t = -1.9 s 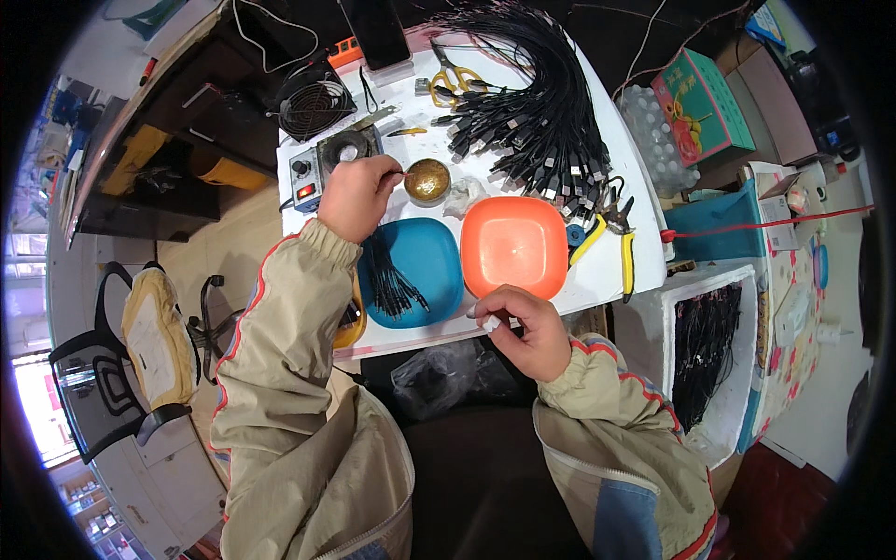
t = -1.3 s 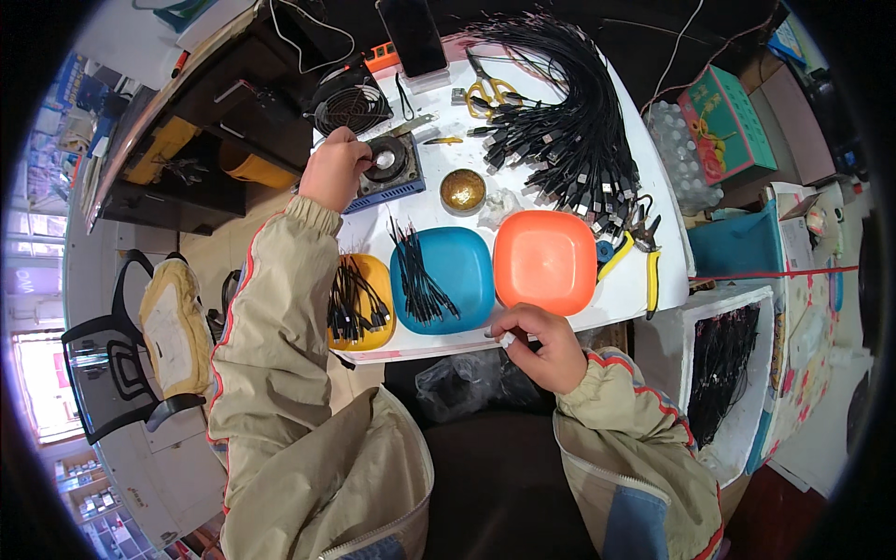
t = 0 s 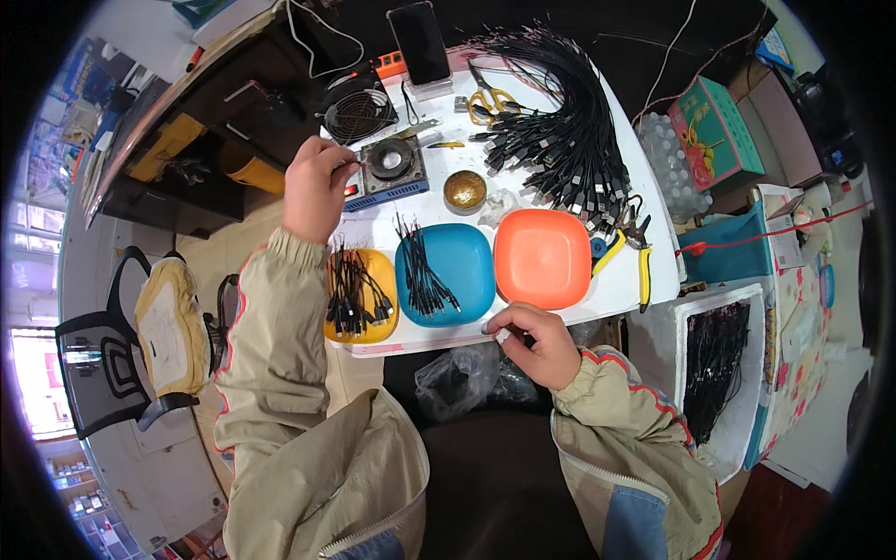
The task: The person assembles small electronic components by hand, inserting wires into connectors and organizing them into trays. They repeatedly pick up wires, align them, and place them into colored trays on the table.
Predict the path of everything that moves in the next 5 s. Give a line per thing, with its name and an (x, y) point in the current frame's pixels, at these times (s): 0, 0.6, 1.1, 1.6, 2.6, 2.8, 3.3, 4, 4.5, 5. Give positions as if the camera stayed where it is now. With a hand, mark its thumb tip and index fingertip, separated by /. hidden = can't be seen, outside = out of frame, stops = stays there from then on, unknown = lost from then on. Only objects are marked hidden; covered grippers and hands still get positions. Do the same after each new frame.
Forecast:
clear plastic bag: (469, 381) (469, 381) (469, 381) (469, 381) (474, 495) (527, 473) (521, 459) (542, 532) (521, 435) (526, 424)
bundle of short black cables: hidden hidden hidden hidden (472, 508) (465, 455) (457, 386) (478, 463) (446, 431) (430, 394)
black cable with split leads: hidden (394, 386) (838, 415) hidden hidden hidden hidden hidden hidden hidden
left hand: (350, 168)/(350, 161) (381, 426)/(386, 405) (474, 383)/(479, 350) (429, 380)/(410, 350) (410, 554)/(394, 539) outside outside (503, 501)/(482, 473) (366, 354)/(402, 336) (365, 350)/(390, 328)
right hand: (506, 341)/(493, 330) (415, 426)/(400, 384) (795, 453)/(785, 438) (729, 345)/(734, 343) (566, 497)/(546, 476) (516, 449)/(518, 419) (469, 401)/(495, 370) (474, 467)/(468, 398) (470, 427)/(444, 367) (437, 411)/(430, 360)

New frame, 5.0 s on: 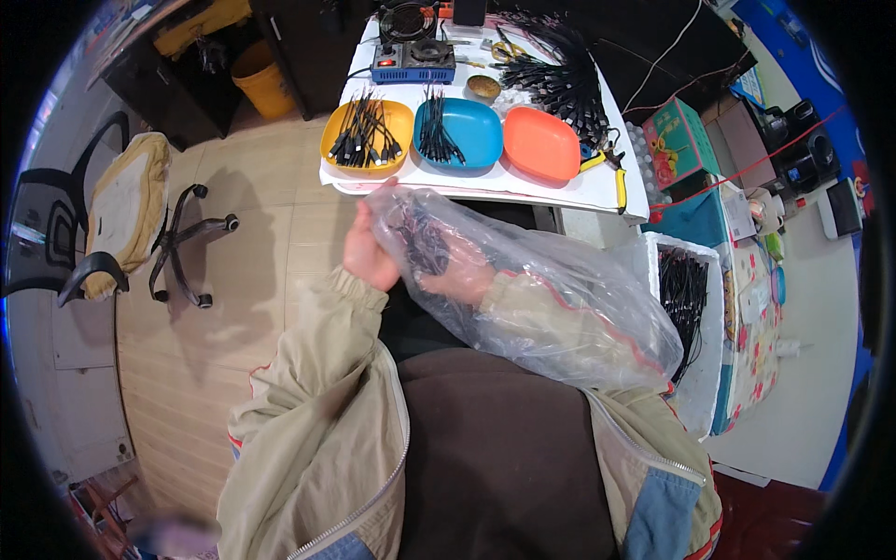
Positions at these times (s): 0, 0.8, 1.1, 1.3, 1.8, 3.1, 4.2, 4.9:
clear plastic bag: (518, 291) (448, 260) (408, 255) (411, 243) (398, 239) stops
bundle of short black cables: (420, 241) (447, 237) (419, 249) (422, 255) (455, 231) (481, 211) (496, 195) (459, 255)
left hand: (353, 201)/(386, 183) (457, 271)/(461, 260) (349, 226)/(348, 221) (373, 208)/(377, 207) (446, 279)/(437, 218) (440, 283)/(447, 231) (422, 218)/(426, 188) (450, 254)/(465, 210)
right hand: (415, 280)/(419, 223) (430, 281)/(427, 237) (430, 287)/(413, 259) (440, 299)/(417, 264) (439, 267)/(439, 229) (476, 199)/(472, 177) (484, 197)/(480, 184) (433, 258)/(436, 224)

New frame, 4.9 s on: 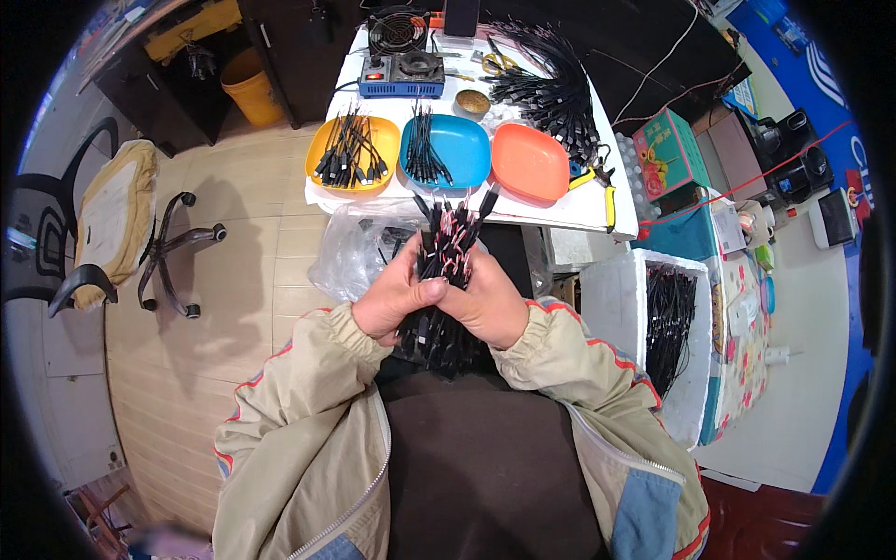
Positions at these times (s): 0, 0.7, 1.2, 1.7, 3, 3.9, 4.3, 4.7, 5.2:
bundle of short black cables: (444, 287) (450, 307) (441, 305) (445, 306) (443, 306) (450, 312) stops
single short black cable: (482, 217) (475, 232) (546, 219) (478, 333) hidden hidden hidden hidden hidden
single short black cable: hidden hidden hidden hidden hidden (505, 240) (477, 330) hidden hidden
left hand: (435, 286)/(451, 233) (476, 347)/(487, 308) (466, 335)/(481, 301) (474, 328)/(478, 302) (468, 331)/(479, 295) (470, 344)/(486, 304) (464, 333)/(484, 292) (468, 347)/(490, 304) (471, 345)/(494, 301)
right hand: (419, 287)/(421, 249) (504, 208)/(465, 209) (565, 252)/(577, 224) (511, 353)/(490, 338) (492, 371)/(482, 348) (541, 221)/(537, 207) (498, 373)/(491, 358) (474, 253)/(462, 243) (468, 267)/(459, 251)

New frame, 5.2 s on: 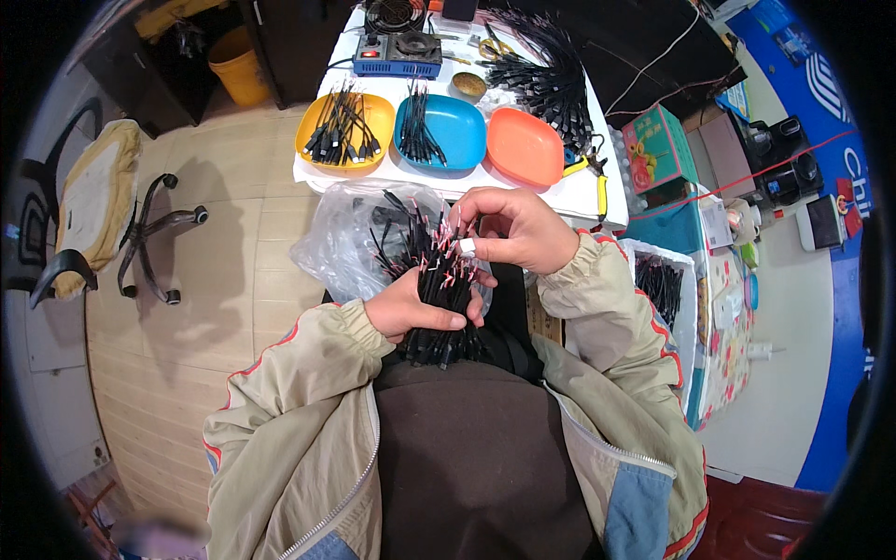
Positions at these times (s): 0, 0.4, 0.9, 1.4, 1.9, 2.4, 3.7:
bundle of short black cables: (441, 297) (437, 290) (450, 293) (450, 294) (419, 280) (412, 279) (509, 248)
single short black cable: (456, 245) (528, 193) hidden hidden hidden hidden hidden
single short black cable: hidden hidden (412, 206) (417, 213) (515, 142) hidden hidden
left hand: (467, 329)/(489, 284) (460, 321)/(483, 277) (476, 321)/(491, 286) (476, 319)/(492, 283) (434, 275)/(452, 248) (427, 272)/(430, 255) (417, 230)/(455, 234)
right hand: (465, 249)/(455, 232) (589, 206)/(593, 191) (484, 210)/(462, 179) (440, 239)/(423, 225) (523, 166)/(526, 146) (511, 296)/(473, 261) (547, 214)/(530, 217)

